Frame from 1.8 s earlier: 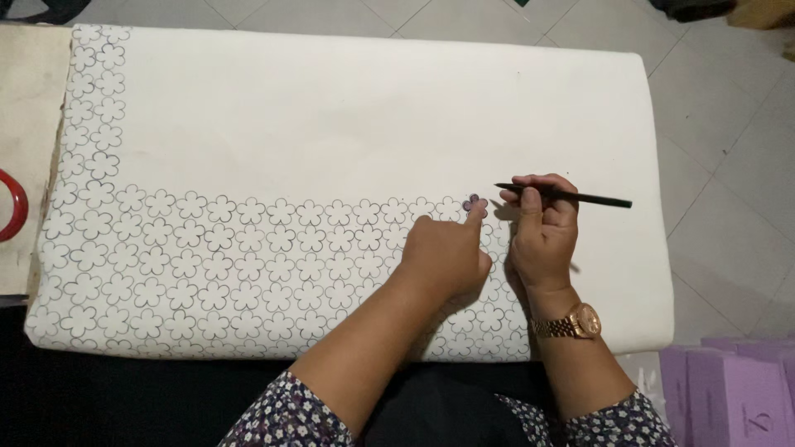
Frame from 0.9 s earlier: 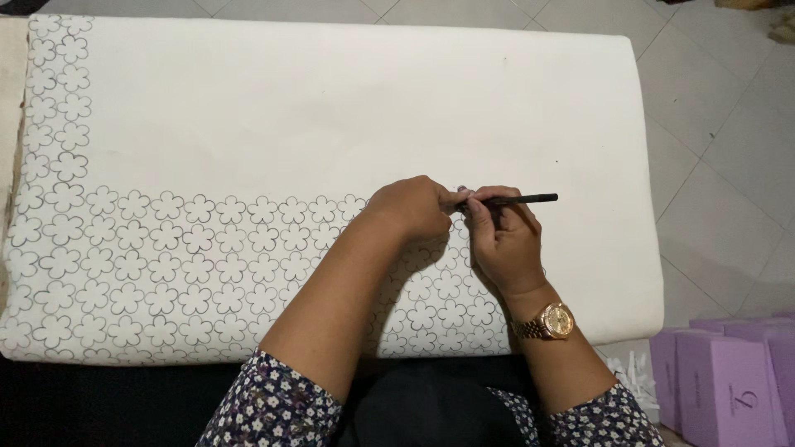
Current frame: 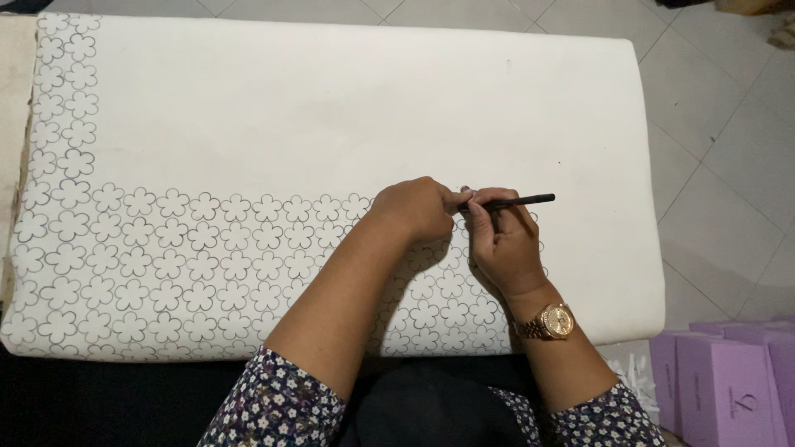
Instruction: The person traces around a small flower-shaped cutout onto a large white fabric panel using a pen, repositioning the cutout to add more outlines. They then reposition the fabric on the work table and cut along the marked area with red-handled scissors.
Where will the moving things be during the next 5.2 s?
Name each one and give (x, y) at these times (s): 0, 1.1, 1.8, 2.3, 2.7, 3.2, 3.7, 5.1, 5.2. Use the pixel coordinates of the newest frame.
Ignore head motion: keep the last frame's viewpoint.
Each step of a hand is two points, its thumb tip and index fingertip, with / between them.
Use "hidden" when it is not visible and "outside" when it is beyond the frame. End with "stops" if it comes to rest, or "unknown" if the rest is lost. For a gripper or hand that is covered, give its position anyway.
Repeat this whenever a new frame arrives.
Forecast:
black pen: (508, 202) (614, 222) (682, 224) (682, 226) (690, 234) (679, 236) (668, 240) (684, 239) (686, 239)
small purple flower cutout: (466, 195) (586, 209) (632, 209) (636, 210) (646, 221) (637, 219) (628, 220) (651, 223) (653, 224)
left hand: (440, 227)/(465, 203) (544, 218)/(558, 180) (636, 254)/(631, 216) (630, 257)/(618, 206) (643, 266)/(656, 227) (634, 267)/(645, 230) (622, 270)/(630, 232) (638, 272)/(647, 236) (641, 271)/(650, 235)
right hand: (473, 202)/(475, 198) (589, 214)/(605, 201) (654, 223)/(661, 208) (662, 219)/(675, 202) (670, 224)/(680, 208) (662, 228)/(674, 211) (646, 229)/(659, 215) (660, 230)/(676, 216) (660, 230)/(678, 216)

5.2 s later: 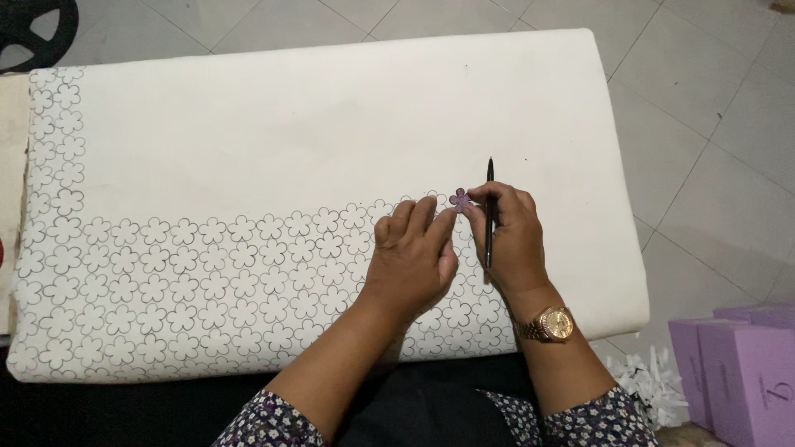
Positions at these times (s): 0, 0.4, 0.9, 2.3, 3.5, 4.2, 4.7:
black pen: (489, 212) (501, 214) (493, 212) (454, 190) (456, 192) (468, 188) (450, 189)
left hand: (447, 248)/(451, 211) (457, 255)/(468, 203) (451, 251)/(458, 207) (434, 258)/(419, 211) (430, 262)/(420, 209) (433, 260)/(422, 211) (415, 255)/(404, 208)
right hand: (465, 206)/(479, 190) (488, 201)/(489, 189) (472, 203)/(481, 190) (425, 192)/(426, 190) (427, 191)/(427, 192) (437, 189)/(436, 193) (422, 189)/(421, 193)

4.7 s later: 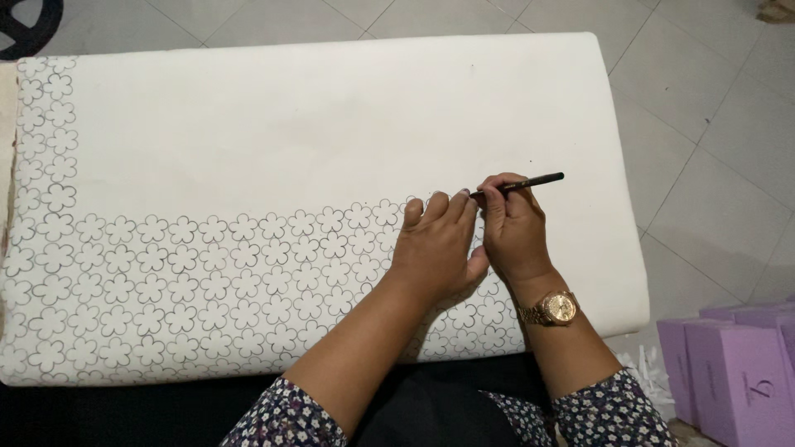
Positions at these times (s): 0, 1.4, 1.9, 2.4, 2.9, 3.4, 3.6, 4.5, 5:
black pen: (518, 185) (509, 185) (500, 203) (497, 205) (491, 208) (472, 209) stops
left hand: (479, 253)/(465, 204) (461, 201)/(461, 206) (449, 212)/(450, 213) (448, 210)/(448, 208) (443, 208)/(451, 206) (424, 215)/(435, 210) (431, 218)/(440, 212) (423, 217)/(435, 210) (419, 219)/(434, 212)
right hand: (488, 186)/(484, 189) (481, 186)/(480, 189) (469, 202)/(467, 206) (469, 203)/(466, 208) (461, 207)/(459, 210) (443, 208)/(443, 208) (448, 211)/(448, 211) (441, 210)/(440, 213) (441, 213)/(442, 214)

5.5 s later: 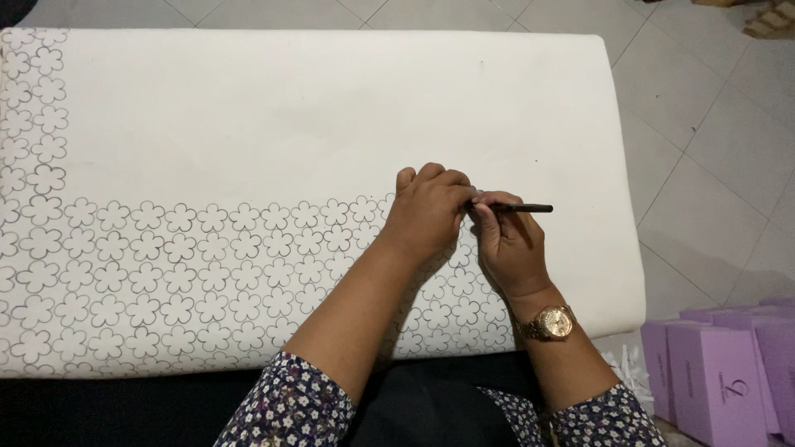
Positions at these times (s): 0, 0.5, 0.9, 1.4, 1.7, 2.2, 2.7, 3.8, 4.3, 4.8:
black pen: (512, 207) (512, 194) (527, 180) (516, 175) (514, 174) (522, 178) (542, 174) (554, 199) (611, 190) (609, 194)
small purple flower cutout: (476, 196) (476, 196) (476, 196) (476, 196) (476, 196) (476, 196) (476, 196) (537, 191) (567, 185) (579, 183)
left hand: (464, 207)/(474, 200) (457, 215)/(470, 190) (475, 208)/(477, 148) (473, 199)/(471, 141) (472, 198)/(469, 140) (480, 197)/(474, 141) (483, 198)/(471, 142) (518, 197)/(506, 182) (546, 221)/(552, 193) (557, 217)/(567, 196)
right hand: (479, 206)/(479, 199) (483, 194)/(482, 193) (498, 184)/(494, 187) (484, 178)/(484, 177) (483, 177)/(483, 173) (490, 179)/(488, 177) (509, 174)/(508, 172) (530, 203)/(540, 179) (579, 194)/(591, 169) (589, 192)/(594, 172)

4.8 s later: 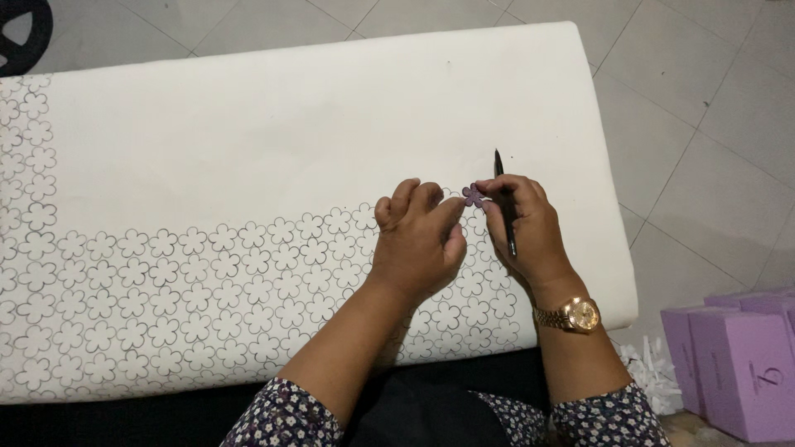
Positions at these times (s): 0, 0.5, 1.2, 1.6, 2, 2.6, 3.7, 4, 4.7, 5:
black pen: (506, 204) (495, 205) (494, 202) (517, 179) (545, 200) (611, 259) (452, 274) (458, 283) (479, 260) (474, 238)
small purple flower cutout: (473, 195) (465, 198) (449, 196) (445, 197) (447, 196) (436, 196) (439, 215) stops
white fabric panel with flower outlines: (306, 207) (306, 207) (306, 207) (306, 207) (306, 207) (287, 208) (277, 233) (277, 235) (285, 229) (285, 229)
left hand: (451, 232)/(461, 210) (446, 239)/(455, 212) (437, 240)/(447, 197) (447, 246)/(445, 204) (448, 252)/(448, 206) (440, 255)/(435, 206) (420, 271)/(409, 221) (418, 274)/(404, 223) (453, 271)/(445, 216) (453, 272)/(444, 221)
right hand: (487, 203)/(489, 183) (481, 200)/(477, 187) (483, 190)/(480, 179) (493, 175)/(488, 167) (528, 181)/(526, 172) (582, 238)/(613, 246) (447, 258)/(447, 255) (447, 266)/(454, 259) (480, 246)/(477, 233) (455, 222)/(462, 216)

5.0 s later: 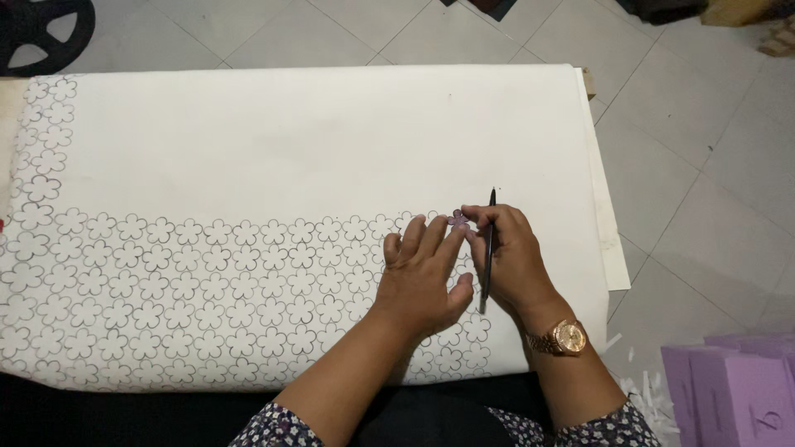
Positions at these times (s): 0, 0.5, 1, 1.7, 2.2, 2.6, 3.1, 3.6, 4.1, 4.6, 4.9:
black pen: (488, 248) (487, 250) (487, 252) (490, 252) (493, 252) (498, 242) (528, 189) (508, 193) (506, 193) (499, 200) (499, 199)
right hand: (470, 231)/(478, 225) (471, 233)/(473, 219) (470, 230)/(475, 223) (480, 236)/(473, 217) (474, 230)/(477, 216) (489, 223)/(487, 215) (488, 197)/(481, 188) (475, 205)/(476, 201) (474, 206)/(474, 203) stops

